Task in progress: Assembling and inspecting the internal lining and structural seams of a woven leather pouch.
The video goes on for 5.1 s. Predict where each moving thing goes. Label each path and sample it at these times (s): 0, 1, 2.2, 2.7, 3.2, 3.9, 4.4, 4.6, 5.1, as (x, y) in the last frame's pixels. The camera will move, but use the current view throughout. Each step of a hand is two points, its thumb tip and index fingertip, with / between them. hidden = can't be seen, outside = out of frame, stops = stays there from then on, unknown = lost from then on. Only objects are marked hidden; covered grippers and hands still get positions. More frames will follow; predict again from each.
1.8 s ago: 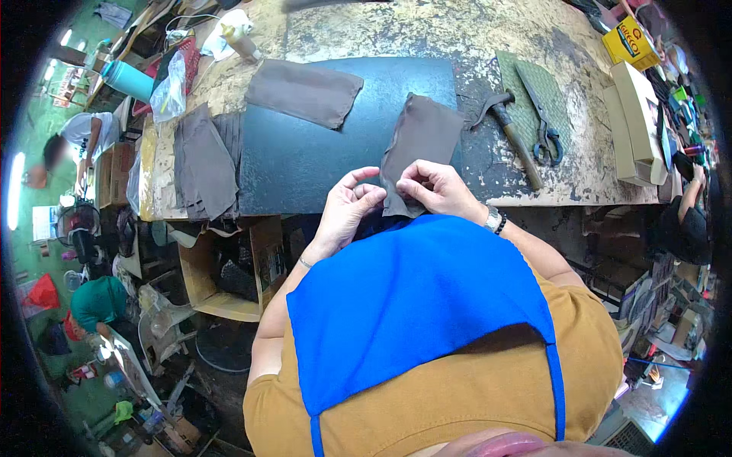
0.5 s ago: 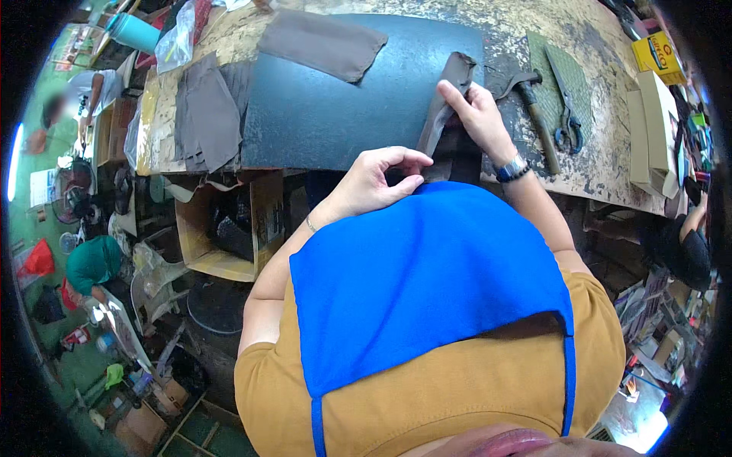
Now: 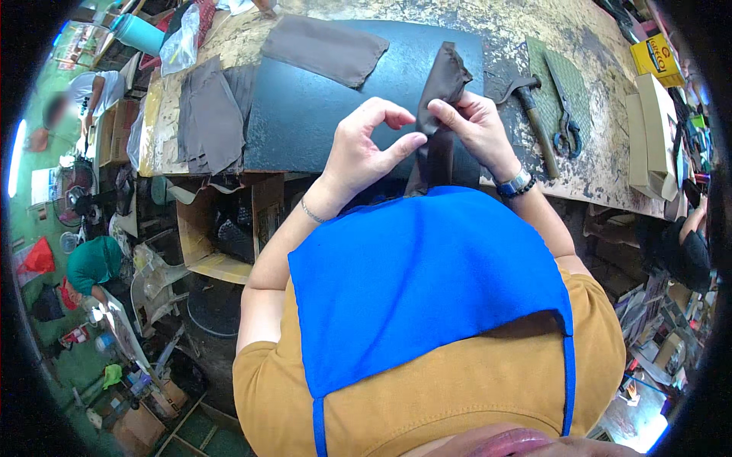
dark brown fabric pouch lining: (440, 114) (434, 114) (429, 96) (430, 87) (400, 105) (364, 148) (379, 146) stops
left hand: (421, 140)/(408, 120) (414, 105)/(409, 100) (393, 112)/(389, 93) (407, 135)/(390, 101) (388, 95)/(386, 84) (322, 121)/(324, 108) (330, 120)/(330, 108) (332, 112)/(336, 103) (339, 109)/(348, 88)
right hand: (437, 105)/(425, 106) (422, 121)/(424, 117) (473, 61)/(462, 67) (494, 53)/(480, 58) (459, 77)/(442, 81) (395, 96)/(396, 115) (432, 117)/(426, 125) (435, 121)/(434, 127) (434, 127)/(427, 127)

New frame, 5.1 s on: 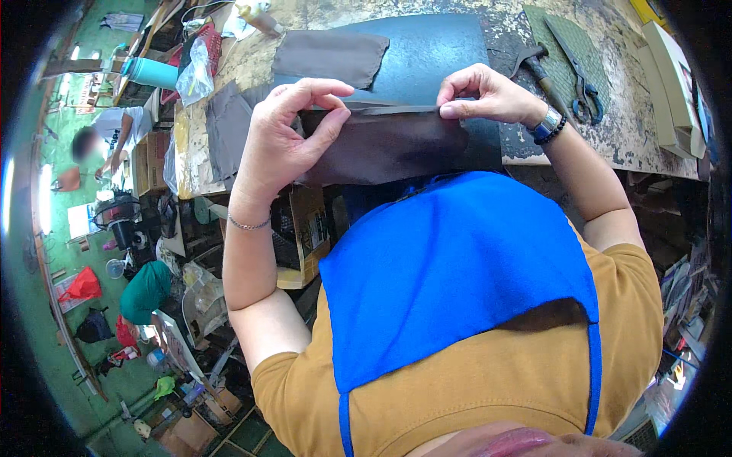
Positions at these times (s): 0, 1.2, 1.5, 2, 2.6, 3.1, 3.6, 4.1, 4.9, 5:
dark brown fabric pouch lining: (387, 145) (391, 131) (396, 129) (405, 136) (406, 127) (402, 118) (417, 130) (415, 120) stops
left hand: (344, 113)/(347, 92) (366, 115)/(371, 100) (354, 106)/(359, 87) (384, 108)/(388, 80) (363, 107)/(366, 81) (352, 104)/(350, 88) (378, 113)/(384, 97) (365, 122)/(358, 115) (362, 117)/(356, 118) (354, 114)/(348, 117)
right hand: (442, 114)/(437, 115) (425, 121)/(414, 103) (442, 99)/(437, 93) (423, 92)/(414, 95) (440, 75)/(444, 82) (449, 77)/(456, 86) (421, 107)/(406, 83) (409, 150)/(393, 124) (408, 156)/(389, 122) (408, 157)/(388, 122)

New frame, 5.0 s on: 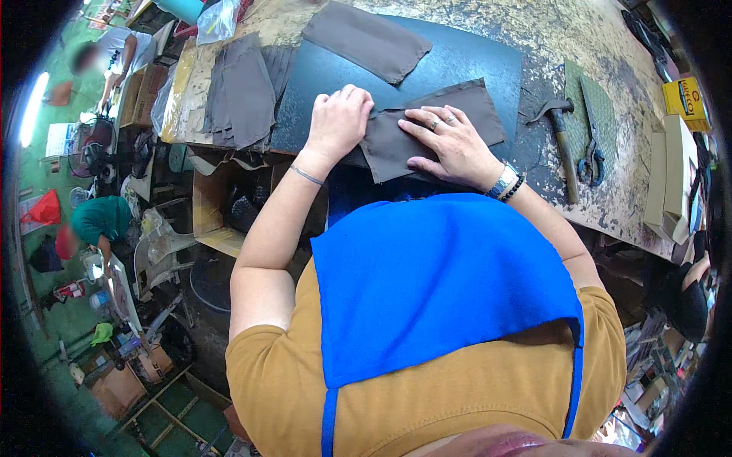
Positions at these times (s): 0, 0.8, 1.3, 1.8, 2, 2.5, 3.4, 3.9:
left hand: (372, 103)/(364, 104) (371, 111)/(365, 110) (371, 113)/(366, 113) (370, 103)/(366, 104) (380, 114)/(376, 107) (374, 99)/(368, 101) (372, 128)/(371, 117) (362, 126)/(357, 117)
right hand: (413, 162)/(405, 122) (414, 160)/(405, 122) (397, 163)/(396, 117) (394, 163)/(396, 114) (394, 163)/(396, 114) (394, 162)/(396, 113) (409, 146)/(408, 104) (407, 148)/(406, 104)

